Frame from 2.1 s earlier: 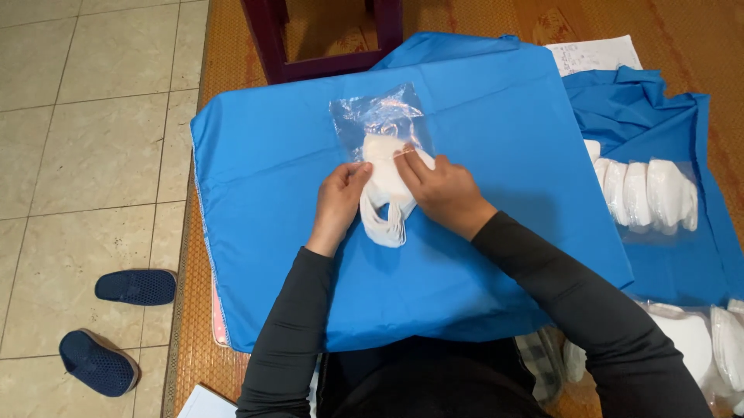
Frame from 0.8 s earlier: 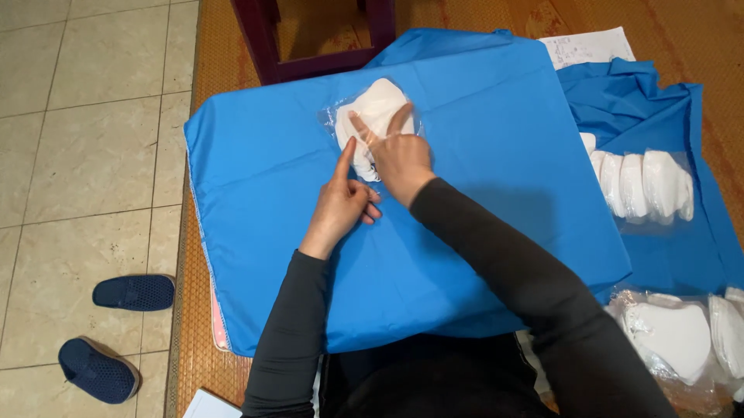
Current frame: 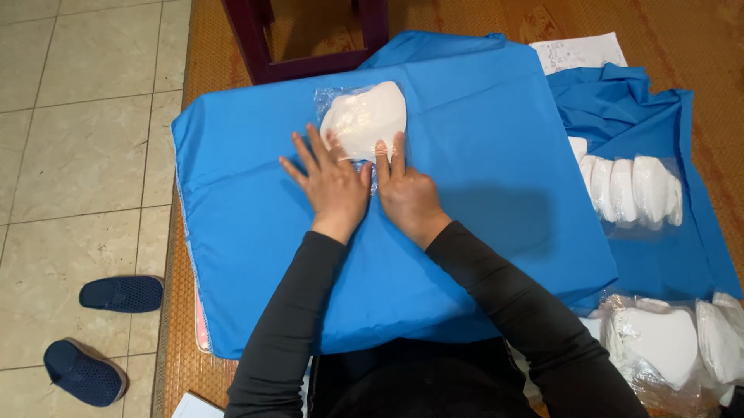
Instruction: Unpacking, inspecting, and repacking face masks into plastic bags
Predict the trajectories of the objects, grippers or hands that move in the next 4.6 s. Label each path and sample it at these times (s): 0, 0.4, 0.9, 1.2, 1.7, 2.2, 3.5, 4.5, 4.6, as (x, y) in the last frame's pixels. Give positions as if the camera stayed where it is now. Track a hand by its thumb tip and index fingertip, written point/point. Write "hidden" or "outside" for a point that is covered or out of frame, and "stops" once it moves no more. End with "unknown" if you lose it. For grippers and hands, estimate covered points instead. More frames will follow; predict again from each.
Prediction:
stack of white face masks: (365, 122) (365, 121) (368, 123) (368, 129) (367, 128) (369, 130) outside (707, 295) (706, 298)
clear plastic bag: (362, 134) (362, 135) (371, 143) (367, 145) (365, 142) (365, 135) outside (707, 295) (706, 298)
left hand: (366, 167)/(330, 134) (353, 185)/(343, 164) (341, 166)/(338, 145) (344, 168)/(344, 171) (372, 216)/(356, 176) (350, 167)/(330, 160) (317, 222)/(295, 186) (295, 237)/(282, 213) (296, 238)/(283, 213)
right hand: (390, 172)/(380, 141) (396, 174)/(390, 141) (368, 216)/(363, 191) (400, 209)/(377, 188) (411, 180)/(402, 180) (397, 151)/(402, 149) (733, 308)/outside (635, 280)/(670, 271) (635, 286)/(672, 274)

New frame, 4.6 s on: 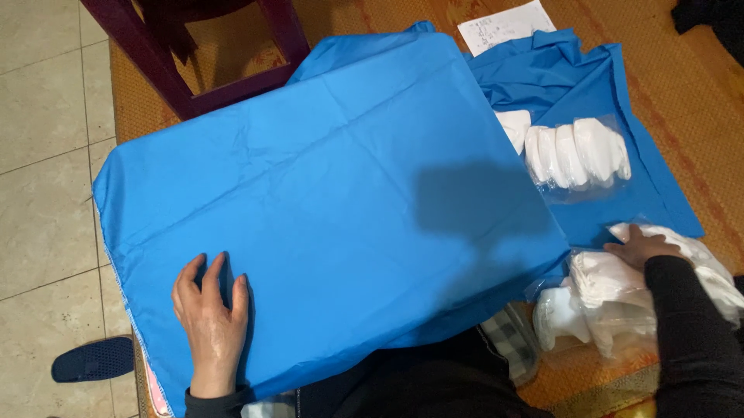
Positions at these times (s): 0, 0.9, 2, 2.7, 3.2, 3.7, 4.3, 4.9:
stack of white face masks: (665, 243) (683, 284) stops
clear plastic bag: (665, 243) (682, 286) stops
clear plastic bag: (514, 127) (514, 127) (500, 128) (438, 150) (306, 174) (312, 182) (319, 178) (311, 189)
stack of white face masks: (514, 127) (514, 127) (502, 127) (432, 153) (297, 189) (293, 198) (294, 203) (298, 223)
left hand: (240, 279)/(221, 256) (239, 281)/(218, 259) (201, 289)/(173, 264) (298, 250)/(264, 196) (291, 192)/(278, 167) (279, 190)/(278, 170) (274, 194)/(240, 164) (290, 187)/(285, 178)
right hand: (600, 243)/(633, 224) (594, 197)/(647, 161) (495, 162)/(513, 141) (458, 130)/(477, 66) (370, 171)/(374, 117) (354, 177)/(354, 155) (347, 173)/(351, 167) (343, 225)/(352, 139)

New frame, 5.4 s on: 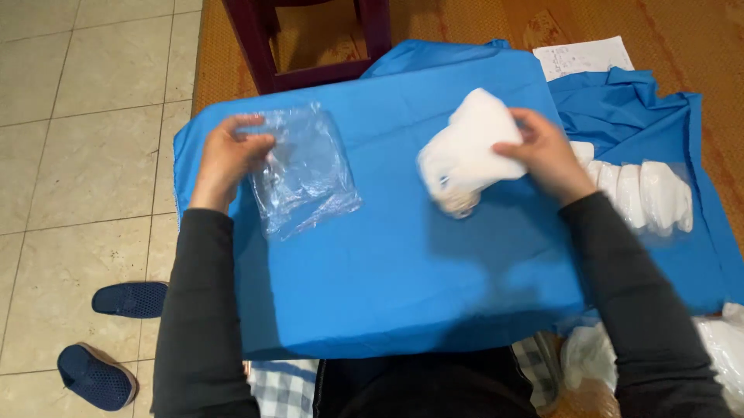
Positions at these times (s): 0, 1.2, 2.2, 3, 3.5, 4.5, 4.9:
clear plastic bag: (302, 170) (265, 149) stops
white face mask: hidden (482, 123) (400, 169) (404, 169) (404, 169) hidden hidden
white face mask: hidden hidden hidden (505, 125) (509, 123) (390, 161) (393, 170)
left hand: (276, 140)/(261, 119) (355, 183)/(352, 165) (346, 189)/(354, 175) (350, 181)/(348, 165) (348, 183)/(348, 167) (355, 187)/(349, 159) (350, 190)/(352, 170)
right hand: (492, 149)/(502, 109) (511, 124)/(519, 119) (434, 177)/(427, 169) (517, 140)/(540, 108) (541, 124)/(549, 116) (434, 162)/(436, 138) (438, 171)/(423, 163)

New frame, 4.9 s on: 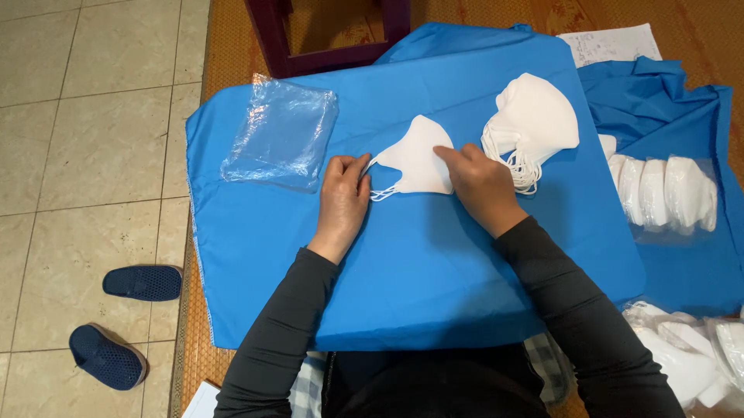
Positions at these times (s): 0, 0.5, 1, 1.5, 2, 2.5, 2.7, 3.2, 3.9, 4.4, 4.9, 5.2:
white face mask: hidden hidden (537, 110) (537, 109) (451, 140) (420, 152) (420, 155) (422, 155) (422, 155) (422, 155) (422, 155) hidden
white face mask: hidden hidden hidden hidden hidden hidden hidden hidden (537, 112) (542, 104) (524, 104) (439, 139)
left hand: (365, 178)/(367, 156) (364, 169)/(360, 149) (361, 169)/(360, 150) (361, 170)/(360, 149) (383, 185)/(366, 134) (368, 172)/(366, 148) (368, 178)/(369, 156) (375, 173)/(363, 148) (368, 167)/(360, 145) (365, 169)/(360, 145) (373, 171)/(366, 145) (373, 189)/(371, 140)
right hand: (456, 160)/(440, 151) (536, 124)/(552, 95) (559, 118)/(574, 106) (570, 112)/(574, 105) (495, 139)/(498, 127) (453, 157)/(446, 135) (452, 159)/(442, 148) (474, 148)/(472, 131) (547, 125)/(574, 105) (568, 116)/(575, 89) (559, 111)/(562, 110) (483, 153)/(485, 130)

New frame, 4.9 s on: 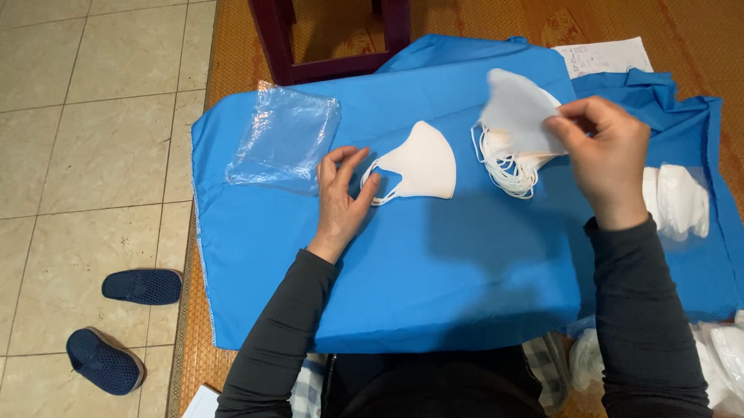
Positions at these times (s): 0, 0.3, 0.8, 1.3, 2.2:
white face mask: (521, 113) (440, 145) (422, 158) stops
left hand: (375, 175)/(369, 151) (375, 193)/(373, 146) (369, 180)/(368, 154) (370, 181)/(367, 159) (368, 173)/(361, 151)
right hand: (555, 119)/(557, 118) (481, 158)/(484, 137) (455, 164)/(454, 139) (449, 168)/(441, 157) (545, 136)/(567, 112)

